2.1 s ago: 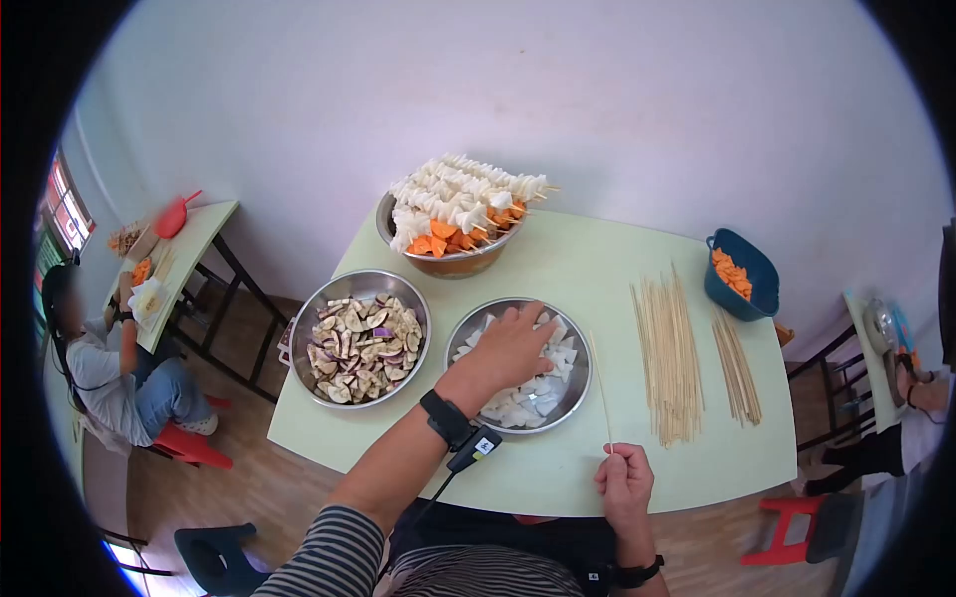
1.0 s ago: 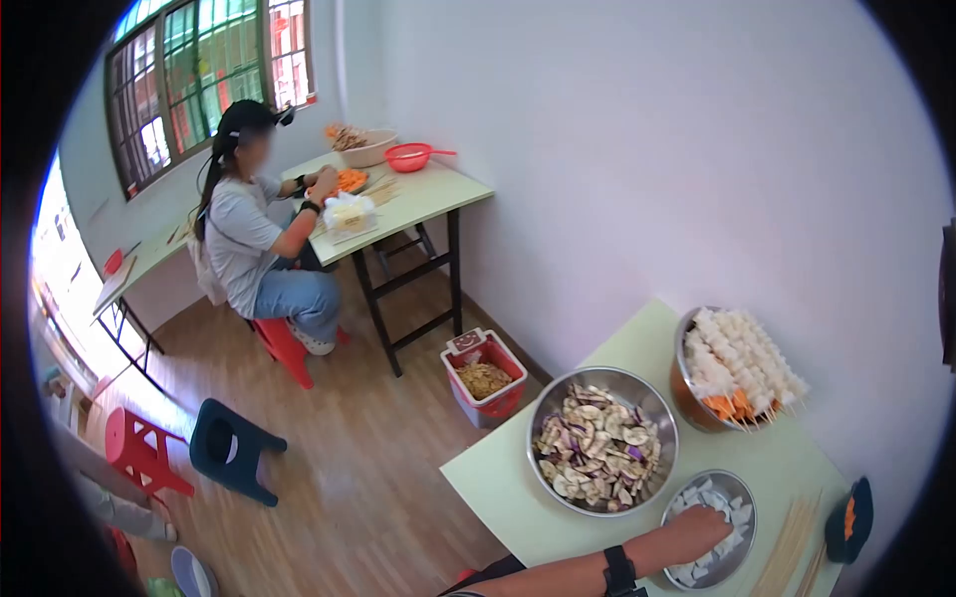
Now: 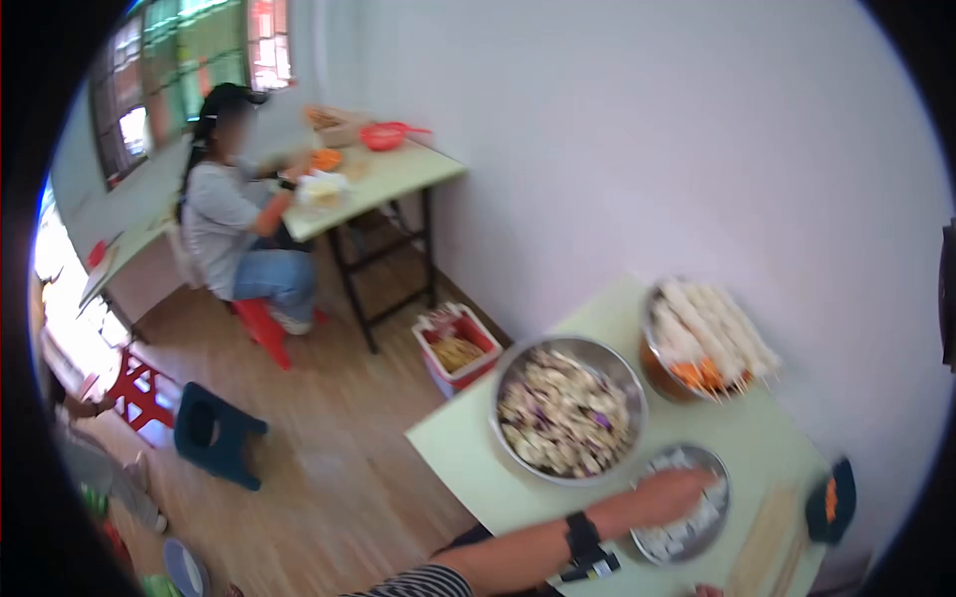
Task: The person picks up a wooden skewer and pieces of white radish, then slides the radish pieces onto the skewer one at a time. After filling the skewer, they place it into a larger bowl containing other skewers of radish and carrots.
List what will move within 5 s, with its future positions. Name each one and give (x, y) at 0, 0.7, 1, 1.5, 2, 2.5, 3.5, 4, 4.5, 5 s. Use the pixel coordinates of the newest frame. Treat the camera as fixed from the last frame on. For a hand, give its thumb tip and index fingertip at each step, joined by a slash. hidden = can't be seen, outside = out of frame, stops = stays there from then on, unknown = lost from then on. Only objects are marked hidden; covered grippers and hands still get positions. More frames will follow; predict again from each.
wooden skewer: hidden hidden (785, 496) (748, 467) (705, 489) (703, 489) (701, 493) (707, 499) (700, 495) (707, 489)
white radish piece: hidden (705, 470) (702, 462) (696, 450) (690, 430) (692, 432) (692, 433) (683, 431) (697, 438) (714, 471)
left hand: (699, 489)/(711, 479) (701, 475)/(696, 473) (698, 470)/(709, 456) (699, 453)/(699, 436) (690, 432)/(690, 427) (690, 435)/(689, 428) (688, 437)/(688, 430) (675, 435)/(680, 431) (691, 444)/(695, 437) (706, 477)/(711, 469)
right hand: (703, 588)/(697, 586) (788, 529)/(788, 527) (777, 517)/(776, 516) (746, 523)/(743, 519) (719, 547)/(715, 536) (715, 545)/(710, 535) stops

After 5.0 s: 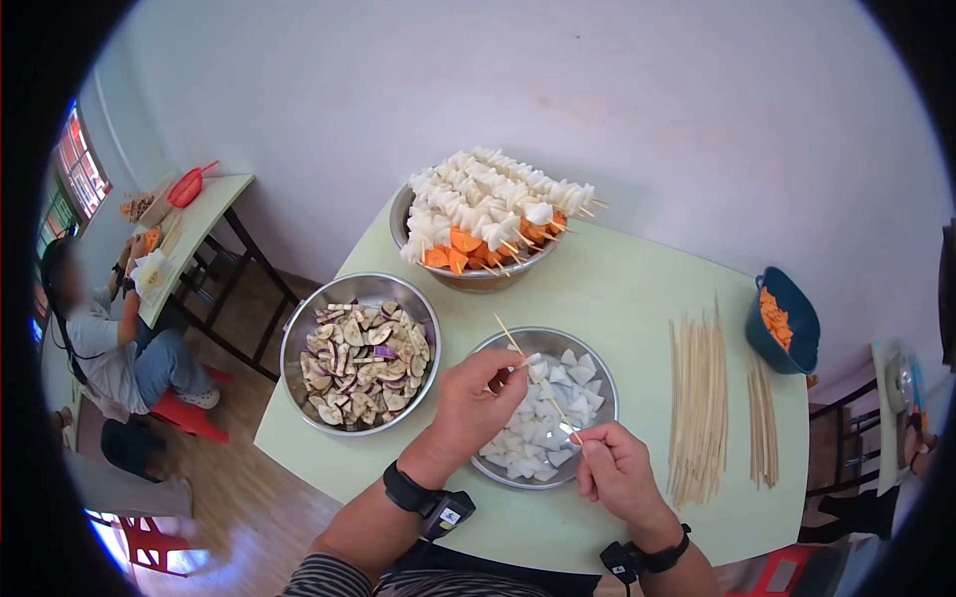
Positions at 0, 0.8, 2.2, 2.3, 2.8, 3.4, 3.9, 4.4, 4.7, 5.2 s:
wooden skewer: (541, 384) (562, 356) (560, 329) (561, 326) (612, 305) (620, 334) (609, 348) (577, 434) (575, 443) (570, 448)
white radish piece: (530, 361) (581, 422) (597, 428) (598, 429) (641, 409) (654, 410) (657, 433) (622, 504) (616, 515) (608, 521)
white radish piece: hidden hidden hidden hidden hidden (598, 379) (531, 355) (516, 348) stops
left hand: (523, 372)/(523, 360) (568, 425)/(580, 412) (585, 441)/(596, 428) (586, 441)/(599, 427) (546, 405)/(554, 390) (592, 388)/(596, 370) (529, 366)/(522, 353) (513, 355)/(503, 343) stops
right hand: (588, 443)/(574, 444) (591, 440)/(587, 439) (597, 433)/(589, 443) (600, 432)/(590, 442) (648, 409)/(640, 413) (661, 414)/(655, 417) (662, 440)/(657, 443) (619, 511)/(620, 515) (613, 520)/(614, 524) (608, 525)/(609, 530)

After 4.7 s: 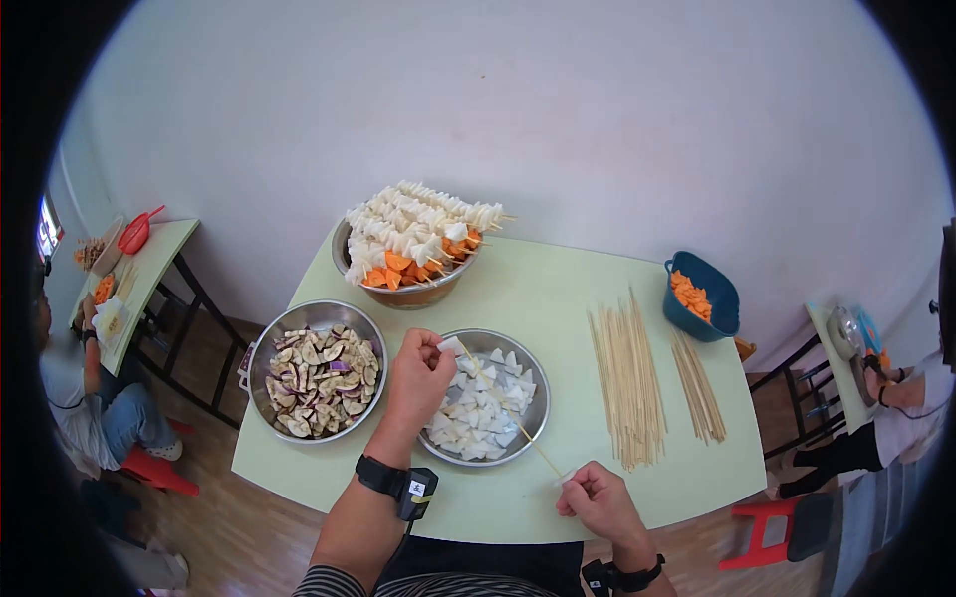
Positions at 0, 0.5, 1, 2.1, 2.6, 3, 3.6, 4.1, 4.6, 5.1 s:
wooden skewer: (515, 421) (512, 427) (510, 427) (502, 373) (508, 344) (566, 390) (549, 420) (540, 418) (525, 435) (515, 442)
white radish piece: (568, 479) (562, 487) (560, 488) (526, 437) (534, 422) (576, 447) (574, 480) (574, 486) (570, 500) (562, 502)
white radish piece: (451, 346) (451, 348) (451, 349) (505, 391) (529, 413) (573, 440) (571, 473) (569, 480) (566, 493) (557, 496)
left hand: (450, 352)/(439, 345) (450, 355)/(440, 347) (451, 356)/(440, 348) (503, 401)/(497, 391) (512, 424)/(517, 411) (475, 387)/(471, 384) (482, 427)/(488, 421) (485, 442)/(486, 429) (466, 367)/(461, 365) (459, 362)/(456, 361)
right hand: (566, 484)/(568, 488) (563, 489)/(565, 495) (560, 492)/(563, 498) (528, 442)/(525, 451) (535, 429)/(531, 437) (575, 451)/(573, 458) (577, 484)/(576, 490) (577, 490)/(574, 494) (573, 503)/(572, 507) (565, 507)/(567, 512)

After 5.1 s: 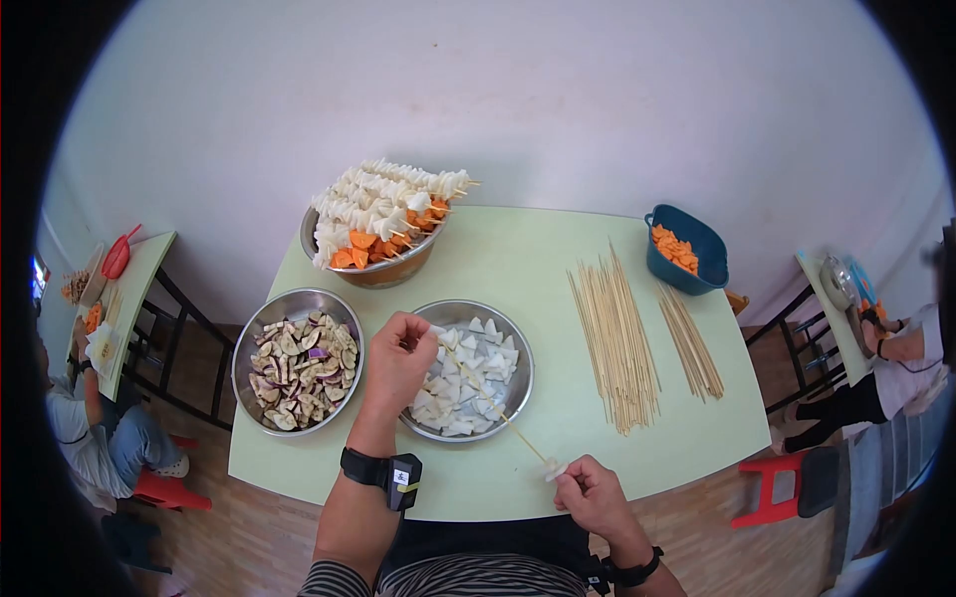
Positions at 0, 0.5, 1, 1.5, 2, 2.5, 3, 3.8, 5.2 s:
wooden skewer: (500, 413) (499, 413) (498, 413) (500, 413) (494, 387) (491, 339) (496, 331) (542, 356) (502, 420)
white radish piece: (556, 473) (555, 474) (555, 475) (552, 476) (535, 455) (523, 418) (524, 406) (568, 419) (559, 484)
white radish piece: (550, 467) (550, 468) (550, 469) (548, 470) (531, 447) (517, 411) (520, 399) (563, 412) (554, 478)
white radish piece: (436, 333) (437, 333) (437, 332) (446, 335) (475, 359) (507, 375) (518, 389) (561, 406) (550, 473)
left hand: (433, 335)/(430, 334) (434, 338)/(429, 338) (434, 338)/(429, 337) (441, 345)/(440, 336) (466, 363)/(468, 356) (495, 383)/(498, 375) (505, 397)/(510, 387) (446, 356)/(450, 346) (439, 341)/(437, 339)
right hand: (559, 478)/(562, 483) (557, 481)/(561, 483) (557, 480)/(563, 483) (553, 481)/(558, 484) (536, 460)/(539, 464) (523, 422)/(524, 431) (526, 411)/(527, 419) (563, 424)/(564, 432) (560, 488)/(566, 491)

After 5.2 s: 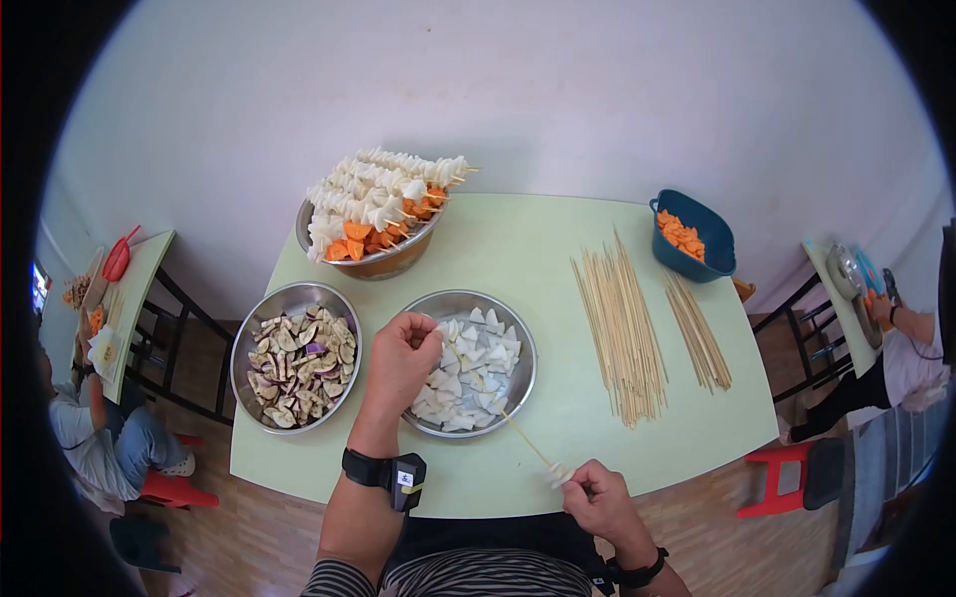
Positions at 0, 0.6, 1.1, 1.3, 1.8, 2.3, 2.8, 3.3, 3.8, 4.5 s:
wooden skewer: (505, 413) (505, 412) (498, 412) (497, 414) (489, 405) (488, 366) (489, 338) (491, 321) (513, 330) (512, 387)
white radish piece: (563, 479) (561, 479) (554, 482) (550, 484) (536, 476) (515, 429) (513, 403) (516, 399) (538, 400) (560, 462)
white radish piece: (559, 473) (557, 473) (549, 476) (545, 478) (530, 470) (510, 423) (510, 396) (513, 391) (533, 391) (555, 456)
white radish piece: (554, 469) (552, 468) (545, 472) (541, 473) (525, 466) (507, 415) (507, 390) (511, 385) (532, 385) (551, 450)
white radish piece: (442, 330) (443, 330) (443, 330) (443, 330) (449, 335) (484, 353) (499, 369) (509, 374) (531, 379) (548, 445)
left hand: (438, 333)/(436, 331) (439, 332)/(435, 330) (439, 336)/(433, 329) (438, 336)/(434, 332) (443, 338)/(440, 335) (476, 361)/(473, 356) (495, 374)/(491, 367) (501, 381)/(499, 374) (473, 371)/(474, 357) (463, 365)/(458, 358)
right hand: (565, 484)/(571, 487) (564, 483)/(570, 487) (556, 488)/(561, 492) (551, 488)/(555, 492) (533, 485)/(544, 486) (517, 435)/(519, 444) (516, 409)/(514, 418) (519, 403)/(517, 412) (544, 407)/(542, 415) (565, 463)/(567, 471)

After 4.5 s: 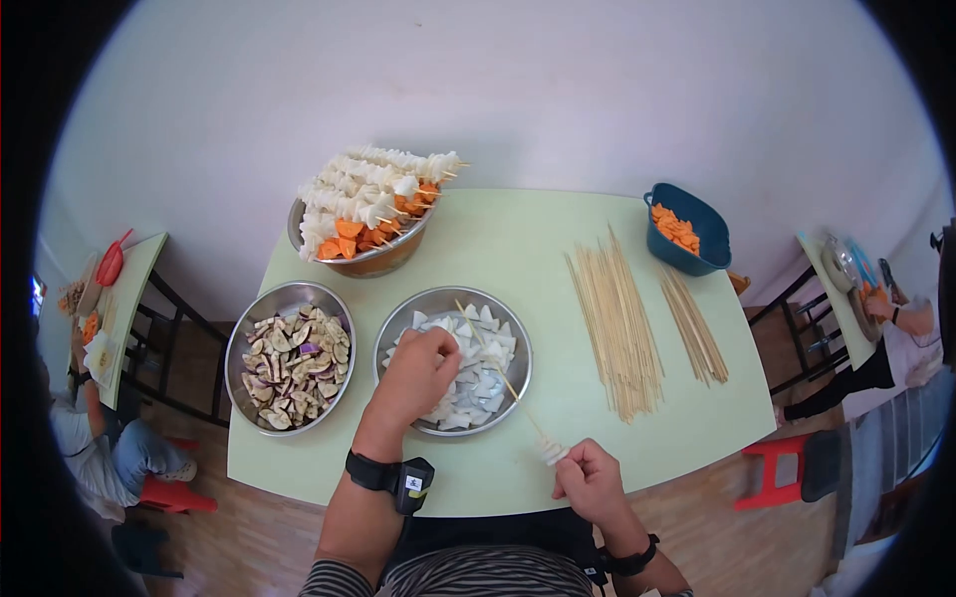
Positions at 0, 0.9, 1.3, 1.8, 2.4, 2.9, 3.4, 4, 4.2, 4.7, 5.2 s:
wooden skewer: (508, 384) (497, 411) (495, 411) (488, 394) (476, 353) (471, 329) (470, 329) (532, 360) (538, 368) (531, 373) (529, 374)
white radish piece: (557, 458) (551, 477) (549, 477) (536, 466) (507, 413) (509, 396) (510, 397) (569, 427) (574, 439) (566, 440) (565, 441)
white radish piece: (553, 452) (546, 472) (545, 473) (531, 460) (503, 407) (505, 389) (506, 390) (564, 421) (570, 433) (562, 434) (561, 435)
white radish piece: (548, 446) (542, 466) (540, 468) (528, 455) (500, 399) (502, 383) (503, 384) (561, 415) (567, 429) (559, 428) (559, 429)
white radish piece: (545, 442) (539, 462) (537, 464) (525, 451) (496, 392) (499, 377) (500, 378) (559, 411) (565, 424) (556, 424) (556, 425)
white radish piece: (457, 348) (438, 328) (440, 330) (463, 348) (479, 356) (492, 369) (495, 372) (556, 406) (563, 420) (553, 420) (553, 420)
left hand: (458, 362)/(453, 356) (430, 333)/(430, 332) (430, 336)/(431, 337) (452, 352)/(453, 346) (469, 363)/(472, 358) (483, 374)/(484, 367) (486, 376)/(487, 369) (457, 363)/(459, 351) (473, 379)/(478, 367) (460, 375)/(465, 354) (438, 378)/(436, 352)
right hand: (562, 460)/(565, 468) (553, 481)/(558, 486) (551, 483)/(557, 487) (538, 472)/(545, 475) (511, 420)/(514, 427) (511, 401)/(512, 409) (513, 402)/(514, 410) (568, 430)/(568, 438) (576, 441)/(576, 449) (570, 444)/(570, 452) (568, 445)/(570, 453)

